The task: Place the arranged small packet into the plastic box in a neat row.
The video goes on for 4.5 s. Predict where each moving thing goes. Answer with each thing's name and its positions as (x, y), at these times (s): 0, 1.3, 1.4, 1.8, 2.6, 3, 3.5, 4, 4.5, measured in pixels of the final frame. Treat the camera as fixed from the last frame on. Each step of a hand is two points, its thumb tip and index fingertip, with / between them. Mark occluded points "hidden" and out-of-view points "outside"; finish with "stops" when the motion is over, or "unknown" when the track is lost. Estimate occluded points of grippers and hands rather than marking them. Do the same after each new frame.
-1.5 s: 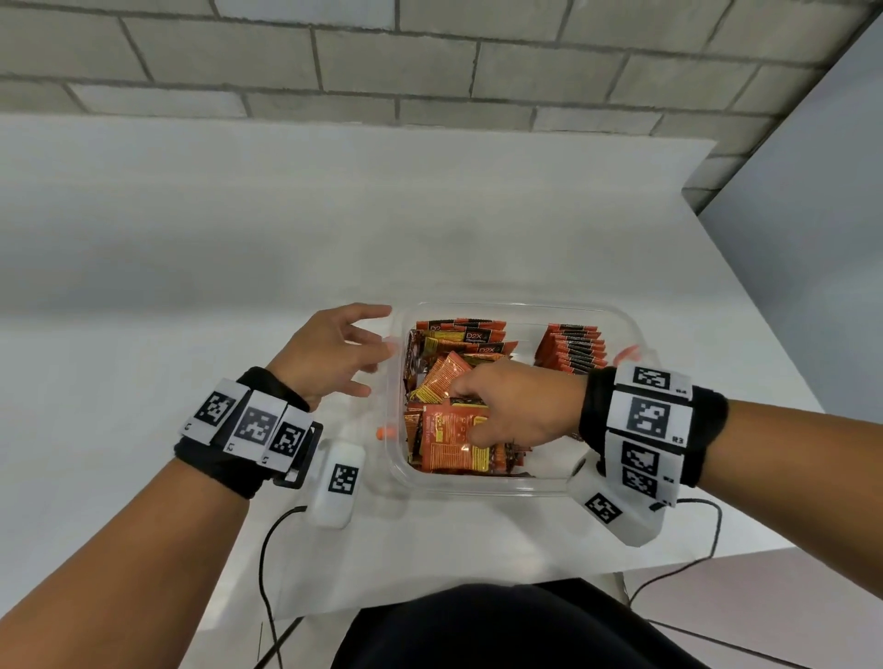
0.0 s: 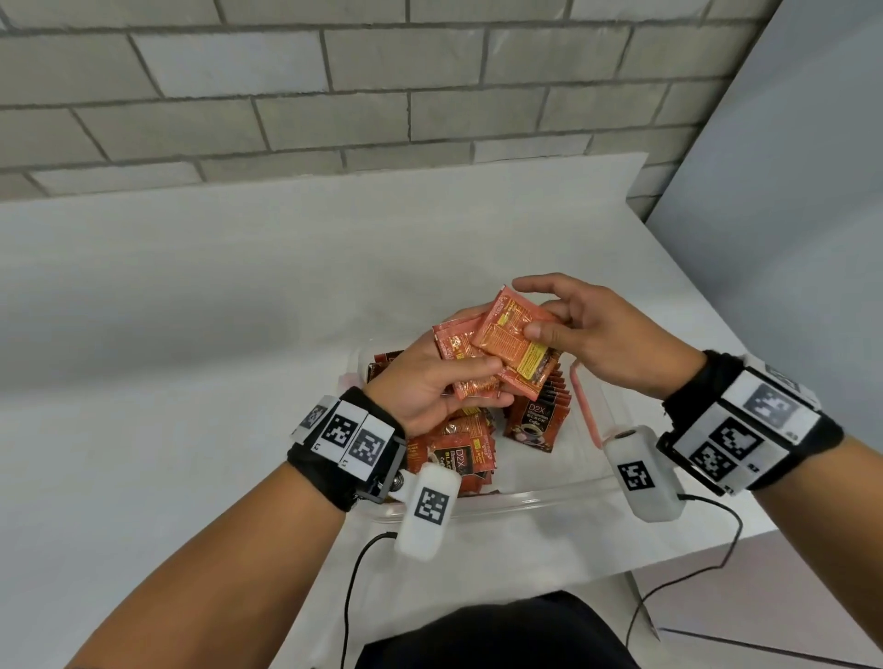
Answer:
bunch of orange coffee packets: (494, 352) (499, 321) (499, 332) (505, 338) (527, 310) (510, 319) (498, 343) (496, 349) (493, 338)
left hand: (504, 364)/(511, 320) (493, 341)/(501, 327) (490, 338)/(499, 325) (483, 332)/(487, 334) (486, 324)/(478, 308) (530, 296)/(538, 300) (521, 331)/(524, 323) (521, 330)/(527, 323) (512, 324)/(519, 315)
right hand: (523, 328)/(505, 286) (542, 306)/(537, 298) (534, 319)/(526, 310) (544, 313)/(532, 298) (559, 311)/(549, 297) (523, 311)/(510, 290) (483, 388)/(474, 268) (479, 385)/(465, 271) (467, 373)/(473, 279)

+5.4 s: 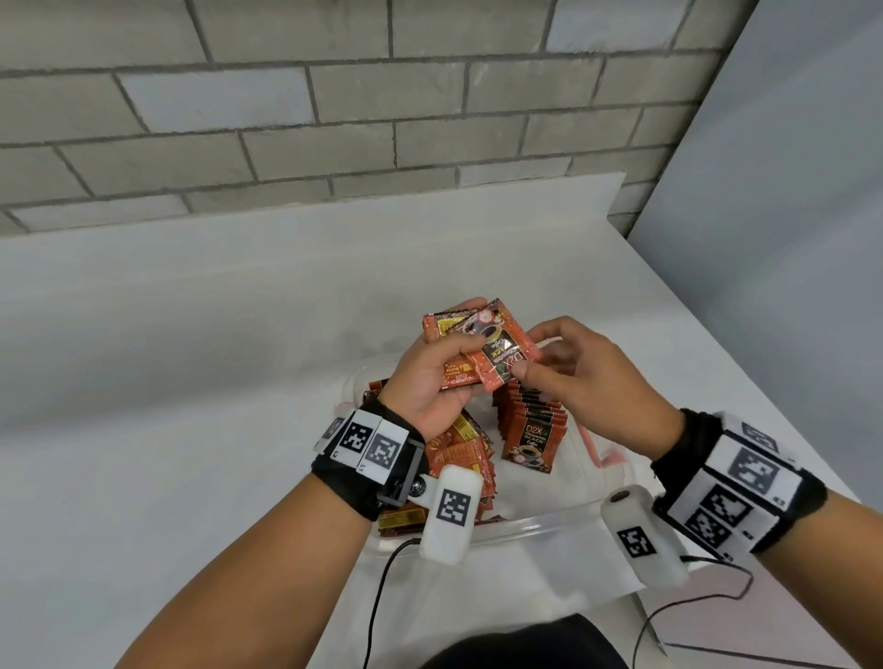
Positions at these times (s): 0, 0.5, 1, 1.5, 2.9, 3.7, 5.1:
bunch of orange coffee packets: (453, 352) (473, 353) (429, 328) (435, 343) (439, 346) (465, 364) (433, 351)
orange and black coffee packet: (498, 343) (534, 342) (544, 363) (531, 451) (531, 443) (534, 442) hidden
orange and black coffee packet: hidden hidden hidden hidden hidden (499, 374) (528, 449)
left hand: (492, 344)/(493, 308) (504, 345)/(514, 317) (436, 298)/(442, 297) (447, 317)/(452, 319) (452, 320)/(459, 322) (502, 352)/(512, 352) (454, 328)/(457, 324)
right hand: (511, 366)/(521, 347) (556, 330)/(539, 316) (567, 356)/(562, 346) (548, 440)/(548, 444) (541, 435)/(550, 415) (505, 357)/(504, 336) (552, 428)/(555, 435)

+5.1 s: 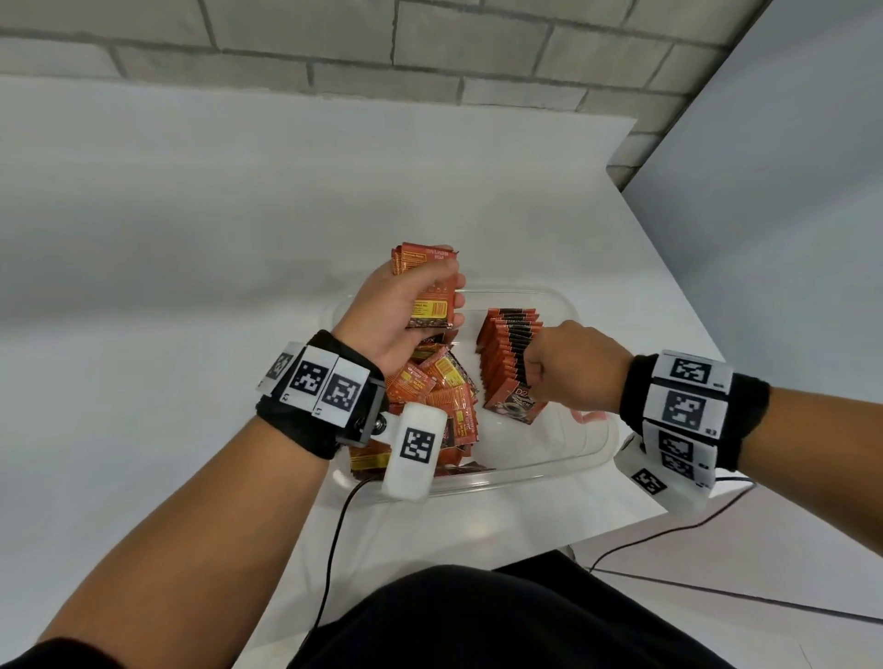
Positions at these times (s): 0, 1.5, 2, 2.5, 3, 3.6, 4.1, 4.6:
bunch of orange coffee packets: (429, 287) (457, 305) (433, 297) (429, 281) (436, 286) (439, 291) stops
orange and black coffee packet: hidden hidden (484, 268) (489, 278) (504, 272) (516, 406) stops
left hand: (457, 263)/(460, 259) (475, 291)/(479, 271) (450, 248)/(464, 261) (465, 286)/(471, 255) (483, 274)/(481, 254) (461, 257)/(466, 259) (463, 262)/(469, 260) (462, 265)/(470, 262)
right hand: (540, 381)/(542, 388) (507, 306)/(506, 283) (506, 289)/(520, 285) (494, 305)/(509, 279) (531, 288)/(534, 276) (538, 400)/(542, 401) (538, 390)/(543, 391) (531, 397)/(541, 384)

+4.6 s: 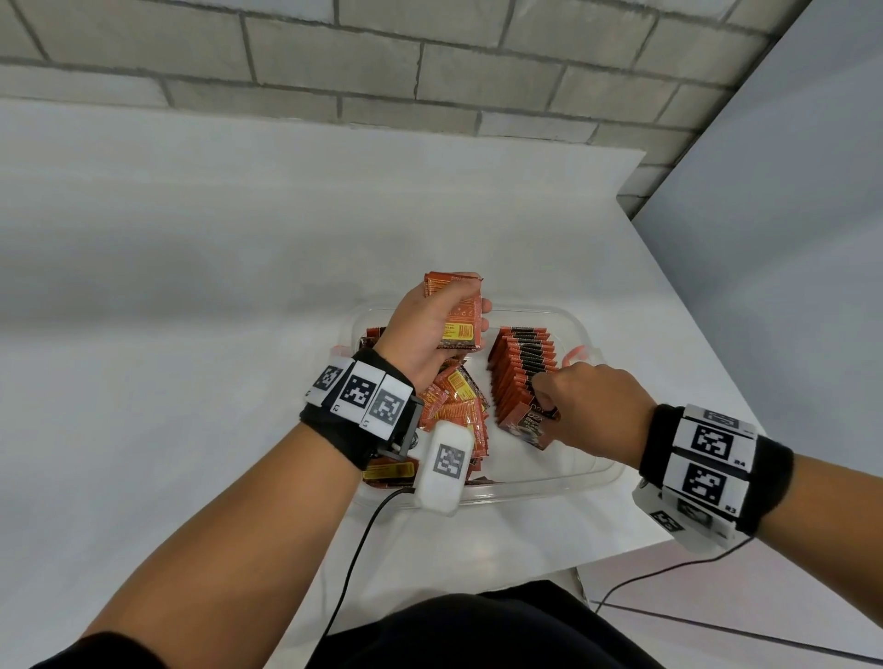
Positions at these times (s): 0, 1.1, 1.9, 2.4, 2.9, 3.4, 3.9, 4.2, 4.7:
bunch of orange coffee packets: (457, 310) (445, 291) (451, 302) (448, 304) (450, 307) (452, 307) (453, 308) (453, 308) (516, 312)
orange and black coffee packet: hidden (489, 314) (520, 319) (533, 429) (533, 431) (533, 429) (532, 431) (533, 431) (547, 428)
left hand: (478, 283)/(485, 280) (481, 300)/(487, 286) (483, 292)/(483, 277) (453, 270)/(475, 270) (461, 271)/(479, 273) (468, 272)/(481, 275) (468, 274)/(481, 276) (468, 276)/(481, 277) (528, 294)/(540, 290)
right hand: (541, 413)/(552, 401) (500, 358)/(505, 334) (544, 323)/(544, 311) (551, 425)/(545, 423) (553, 410)/(560, 412) (554, 410)/(557, 411) (548, 412)/(547, 410) (542, 415)/(547, 403) (530, 295)/(532, 275)

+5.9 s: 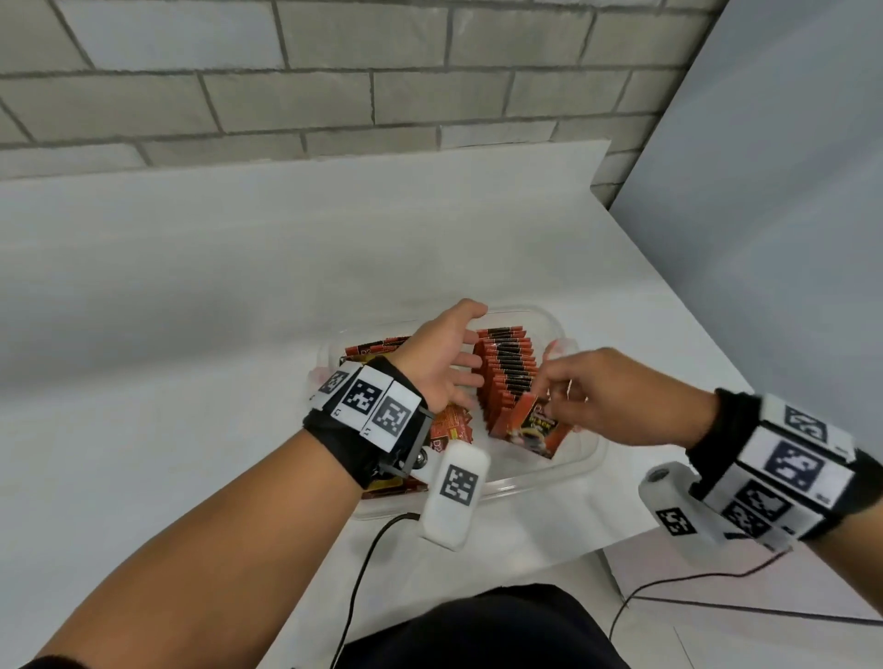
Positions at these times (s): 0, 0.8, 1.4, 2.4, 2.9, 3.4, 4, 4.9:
bunch of orange coffee packets: (535, 422) (517, 431) (519, 431) hidden hidden hidden hidden hidden
larger bunch of orange coffee packets: hidden hidden hidden (403, 421) (400, 427) (403, 427) (422, 371) (442, 339)
left hand: (490, 312)/(490, 343) (503, 343)/(502, 365) (507, 348)/(510, 372) (333, 370)/(339, 358) (331, 366)/(337, 358) (334, 366)/(337, 357) (318, 327)/(314, 322) (443, 314)/(466, 311)
right hand: (543, 406)/(533, 406) (527, 412)/(520, 412) (530, 419)/(527, 413) (427, 429)/(448, 406) (422, 460)/(427, 383) (409, 432)/(412, 383) (432, 367)/(422, 349) (435, 329)/(454, 227)

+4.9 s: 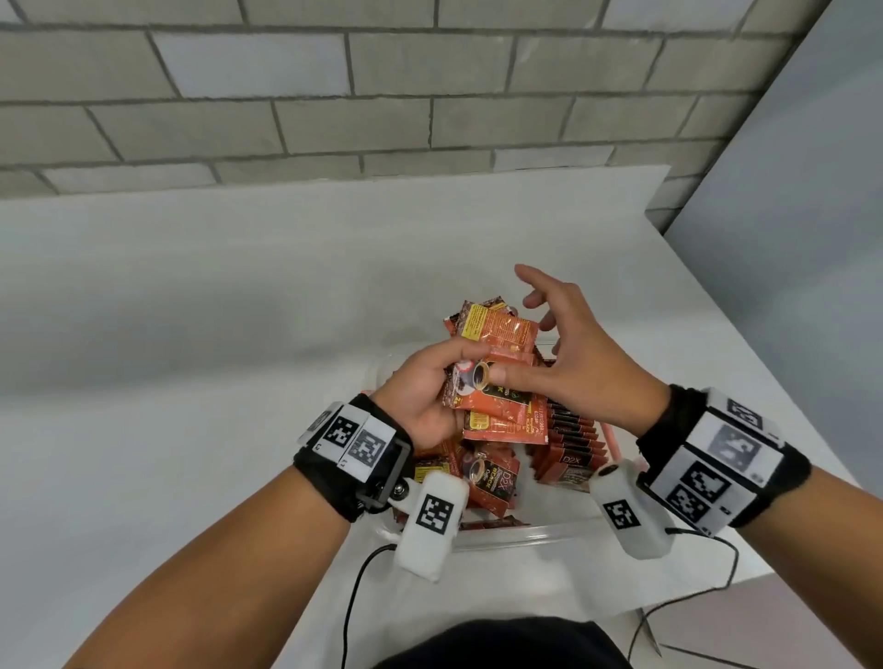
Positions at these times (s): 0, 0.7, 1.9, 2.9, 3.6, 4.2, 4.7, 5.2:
larger bunch of orange coffee packets: (495, 375) (501, 365) (484, 344) (482, 338) (495, 339) (481, 356) (505, 349) (504, 343)
left hand: (497, 349)/(520, 346) (496, 366)/(509, 353) (496, 352)/(496, 326) (475, 344)/(473, 332) (487, 346)/(495, 335) (457, 316)/(477, 332) (518, 310)/(535, 336) (522, 332)/(543, 327)
right hand: (491, 367)/(513, 262) (545, 316)/(532, 318) (529, 340)/(511, 342) (536, 339)/(523, 323) (537, 341)/(530, 328) (510, 364)/(496, 343) (513, 344)/(491, 317) (508, 338)/(500, 306)

